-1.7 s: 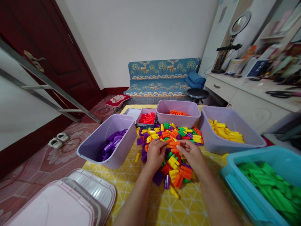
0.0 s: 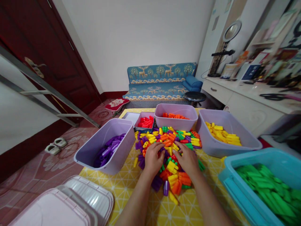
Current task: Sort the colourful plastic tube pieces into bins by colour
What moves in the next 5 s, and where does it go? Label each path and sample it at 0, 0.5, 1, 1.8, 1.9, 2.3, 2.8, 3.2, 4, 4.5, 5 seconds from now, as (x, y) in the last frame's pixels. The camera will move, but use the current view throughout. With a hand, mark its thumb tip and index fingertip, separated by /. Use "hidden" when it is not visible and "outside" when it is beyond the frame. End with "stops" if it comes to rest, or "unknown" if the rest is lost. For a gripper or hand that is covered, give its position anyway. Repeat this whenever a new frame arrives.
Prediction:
yellow tube piece: (175, 148) (174, 150) (182, 143) hidden hidden hidden hidden hidden hidden hidden hidden
purple tube piece: hidden hidden hidden hidden hidden (171, 150) (167, 148) (120, 133) hidden hidden hidden
red tube piece: hidden hidden hidden hidden hidden hidden hidden (156, 157) (157, 155) (166, 151) (172, 149)
left hand: (163, 151)/(166, 145) (165, 150)/(165, 144) (164, 150)/(165, 150) (167, 155)/(167, 148) (167, 155)/(167, 148) (168, 155)/(168, 144) (165, 151)/(167, 146) (122, 135)/(128, 134) (158, 160)/(157, 157) (168, 151)/(166, 148) (168, 151)/(167, 149)
right hand: (175, 150)/(174, 143) (178, 148)/(176, 145) (187, 142)/(186, 138) (183, 149)/(182, 141) (182, 151)/(180, 142) (173, 153)/(172, 149) (172, 150)/(170, 148) (172, 150)/(170, 148) (172, 150)/(170, 149) (170, 152)/(168, 148) (172, 149)/(172, 148)

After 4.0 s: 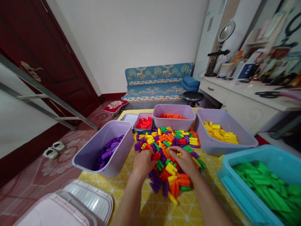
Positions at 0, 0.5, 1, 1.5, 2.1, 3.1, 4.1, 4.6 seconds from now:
red tube piece: (156, 156) (164, 151) (170, 150) (167, 149) (164, 157) hidden hidden hidden
left hand: (157, 161)/(156, 158) (166, 151)/(165, 149) (166, 151)/(165, 149) (168, 153)/(167, 151) (168, 161)/(169, 152) (166, 146)/(170, 137) (165, 150)/(166, 151) (164, 152)/(166, 149)

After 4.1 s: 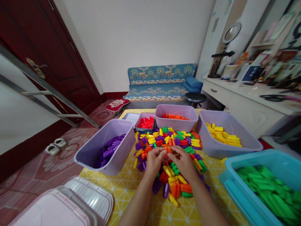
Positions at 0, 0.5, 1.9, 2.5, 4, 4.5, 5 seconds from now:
left hand: (167, 150)/(167, 152) (165, 152)/(168, 150) (167, 156)/(168, 148) (168, 156)/(169, 152) (171, 177)/(173, 163) (161, 148)/(160, 151) (164, 151)/(164, 154)
right hand: (169, 153)/(168, 150) (174, 151)/(173, 148) (171, 151)/(166, 144) (173, 151)/(173, 145) (176, 152)/(175, 149) (176, 150)/(176, 148) (205, 140)/(208, 134)

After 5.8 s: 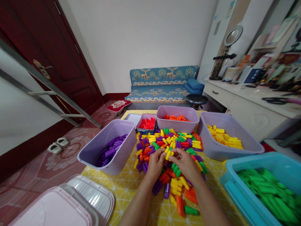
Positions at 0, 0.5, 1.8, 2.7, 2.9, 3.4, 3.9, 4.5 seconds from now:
yellow tube piece: (169, 154) (179, 147) hidden hidden hidden hidden hidden hidden
purple tube piece: hidden hidden hidden (168, 152) (165, 152) (160, 150) (164, 151) (145, 136)
left hand: (165, 153)/(168, 152) (156, 150)/(160, 147) (167, 160)/(172, 146) (169, 154)/(167, 146) (168, 154)/(168, 152) (160, 147)/(161, 146) (169, 153)/(169, 147) (146, 140)/(142, 134)
right hand: (170, 156)/(169, 154) (181, 150)/(181, 147) (177, 153)/(178, 142) (172, 155)/(171, 153) (170, 156)/(168, 154) (175, 151)/(173, 145) (168, 157)/(166, 150) (174, 153)/(173, 149)

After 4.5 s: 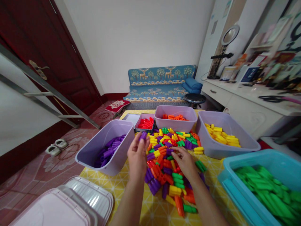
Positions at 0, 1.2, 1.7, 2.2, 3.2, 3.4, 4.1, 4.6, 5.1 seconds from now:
purple tube piece: (169, 152) (165, 154) (126, 136) hidden hidden hidden hidden hidden hidden
left hand: (144, 140)/(141, 134) (168, 159)/(169, 151) (130, 139)/(129, 137) (136, 139)/(137, 134) (161, 156)/(166, 148) (162, 155)/(164, 147) (160, 151)/(161, 147) stops
right hand: (173, 152)/(171, 149) (170, 154)/(169, 150) (172, 153)/(170, 151) (172, 152)/(170, 150) (168, 156)/(166, 146) (169, 155)/(168, 149) (172, 153)/(171, 152) (176, 140)/(175, 137) (171, 153)/(166, 149)

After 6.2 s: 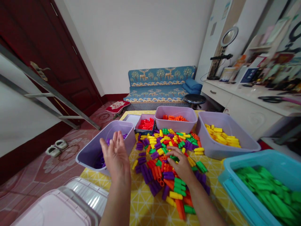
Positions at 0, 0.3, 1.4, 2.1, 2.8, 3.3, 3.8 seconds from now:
yellow tube piece: hidden hidden hidden (161, 150) (171, 147) hidden hidden
left hand: (115, 139)/(104, 135) (146, 140)/(142, 132) (165, 156)/(167, 146) (160, 154)/(163, 149) (163, 151)/(163, 149) (164, 153)/(166, 151) (164, 153)/(166, 152)
right hand: (170, 158)/(167, 157) (170, 158)/(167, 157) (171, 156)/(168, 147) (168, 157)/(166, 151) (173, 152)/(175, 149) (216, 138)/(216, 137) (193, 153)/(190, 147)

